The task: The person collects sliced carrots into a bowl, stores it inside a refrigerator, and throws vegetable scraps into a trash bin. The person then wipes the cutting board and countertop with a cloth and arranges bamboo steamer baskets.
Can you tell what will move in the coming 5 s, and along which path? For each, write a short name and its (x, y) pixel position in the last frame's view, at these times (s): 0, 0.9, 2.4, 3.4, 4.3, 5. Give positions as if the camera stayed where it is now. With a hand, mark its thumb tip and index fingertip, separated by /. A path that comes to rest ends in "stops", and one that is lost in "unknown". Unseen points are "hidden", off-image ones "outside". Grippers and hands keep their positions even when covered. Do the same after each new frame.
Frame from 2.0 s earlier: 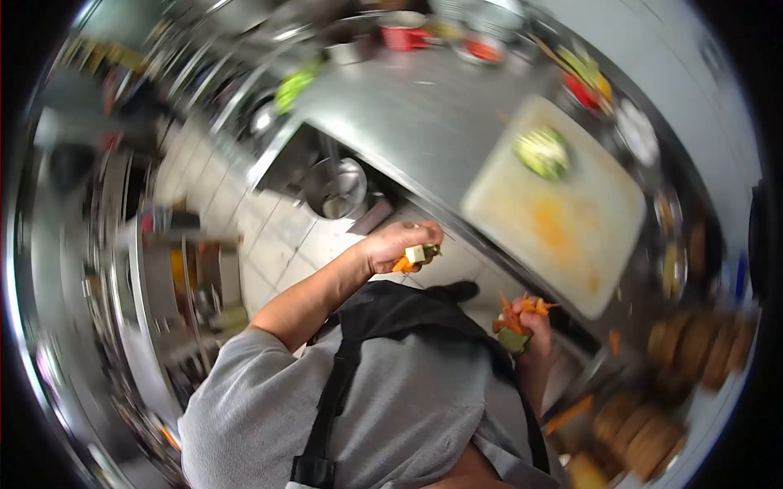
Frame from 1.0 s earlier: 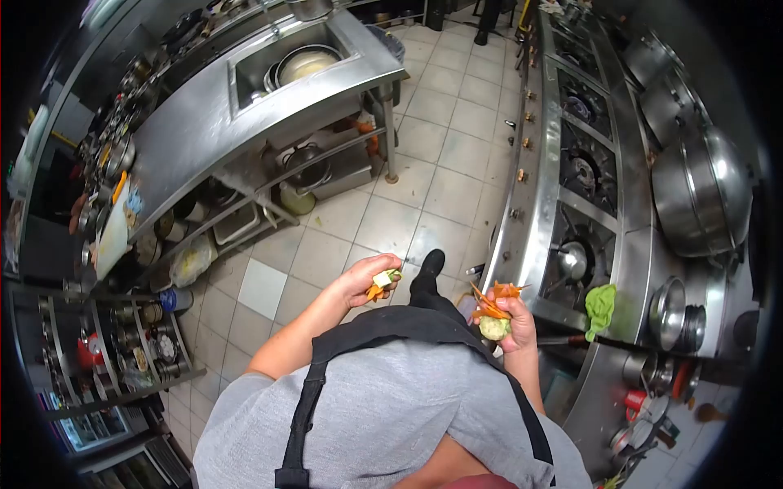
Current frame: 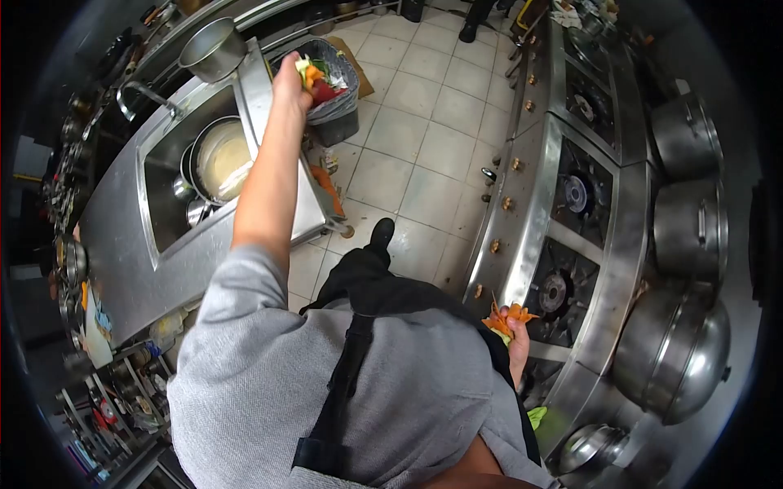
green cleaning cloth: (536, 418) (536, 418) (536, 418) (525, 427) outside outside
carrot peels and broccoli stalk: (505, 320) (321, 33) hidden hidden hidden hidden
left hand: (295, 53)/(306, 60) (280, 123)/(294, 125) (481, 413)/(478, 411) (516, 434)/(531, 431) outside outside
right hand: (511, 319)/(510, 309) (316, 17)/(320, 19) (377, 444)/(375, 442) (296, 429)/(290, 422) outside outside/(338, 487)

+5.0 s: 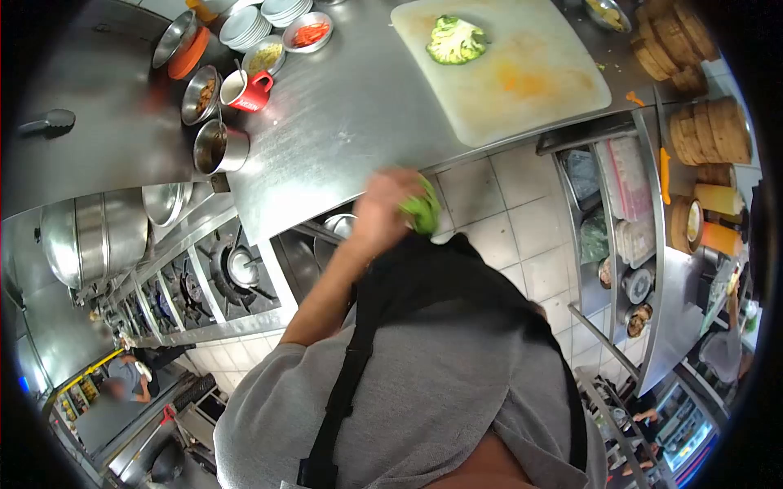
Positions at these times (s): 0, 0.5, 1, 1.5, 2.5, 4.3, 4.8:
green cleaning cloth: (418, 205) (385, 142) (404, 153) (396, 162) (621, 143) (618, 109) (592, 148)
left hand: (401, 203)/(416, 188) (378, 156)/(374, 133) (393, 168)/(391, 147) (382, 174)/(379, 157) (413, 98)/(404, 83) (415, 120)/(405, 113) (417, 121)/(404, 113)
right hand: (520, 308)/(521, 306) (533, 264)/(532, 262) (531, 274)/(530, 272) (529, 264)/(529, 262) (650, 142)/(640, 127) (644, 95)/(651, 86) (604, 151)/(605, 144)

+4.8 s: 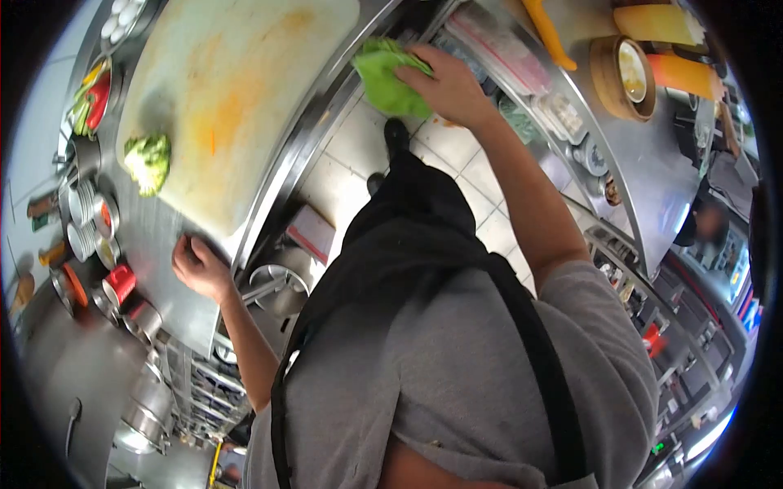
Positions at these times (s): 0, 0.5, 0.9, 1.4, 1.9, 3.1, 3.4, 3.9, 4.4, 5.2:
green cleaning cloth: (389, 78) (486, 156) outside outside outside outside outside outside outside (349, 1)
left hand: (194, 238)/(185, 237) (196, 242)/(184, 241) (195, 244)/(183, 242) (152, 271)/(143, 273) outside unknown
right hand: (400, 75)/(406, 56) (490, 166)/(497, 150) outside outside outside outside outside outside outside outside

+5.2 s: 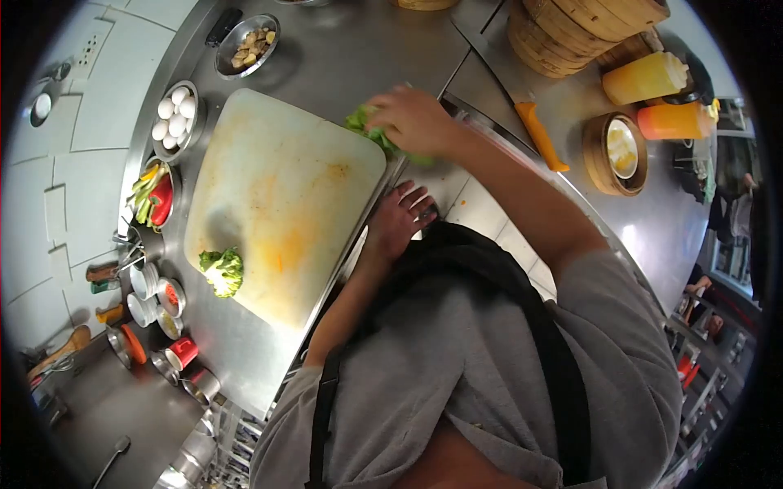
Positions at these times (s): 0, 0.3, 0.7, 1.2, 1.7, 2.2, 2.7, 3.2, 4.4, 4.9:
green cleaning cloth: (374, 127) (424, 162) (389, 157) (401, 63) stops
orange-handled knife: (522, 106) (522, 106) (522, 106) (522, 106) (522, 106) (522, 106) (522, 106) (522, 106) (357, 163) (288, 168)
left hand: (404, 194)/(422, 190) (403, 191)/(419, 188) (393, 182)/(404, 184) (405, 200)/(400, 220) (378, 215)/(381, 229) (383, 227)/(387, 240) (426, 220)/(419, 228) (427, 223)/(420, 229) (282, 279)/(275, 269) (287, 269)/(281, 273)
right hand: (390, 129)/(370, 129) (437, 147)/(410, 133) (405, 160)/(395, 140) (623, 132)/(625, 120) (655, 167)/(652, 169) (677, 186)/(676, 192) unknown

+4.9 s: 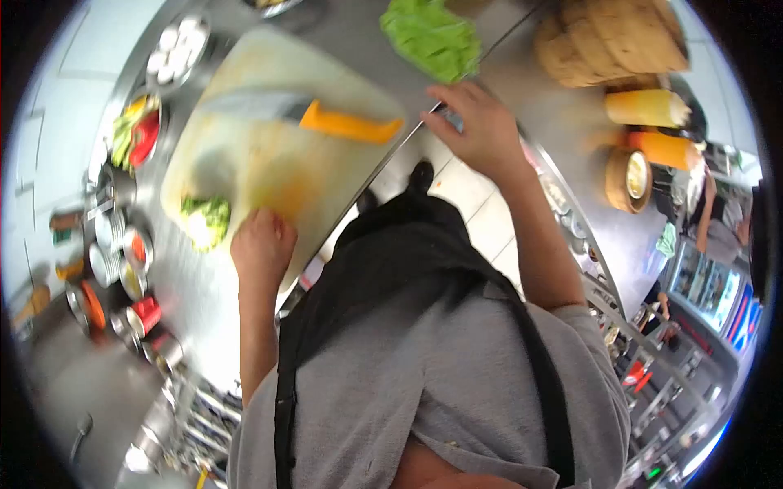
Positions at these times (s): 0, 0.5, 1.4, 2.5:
left hand: (283, 224)/(274, 227) (424, 126)/(413, 114) unknown
right hand: (431, 118)/(435, 94) (648, 104)/(655, 97) (703, 124)/(702, 122) unknown

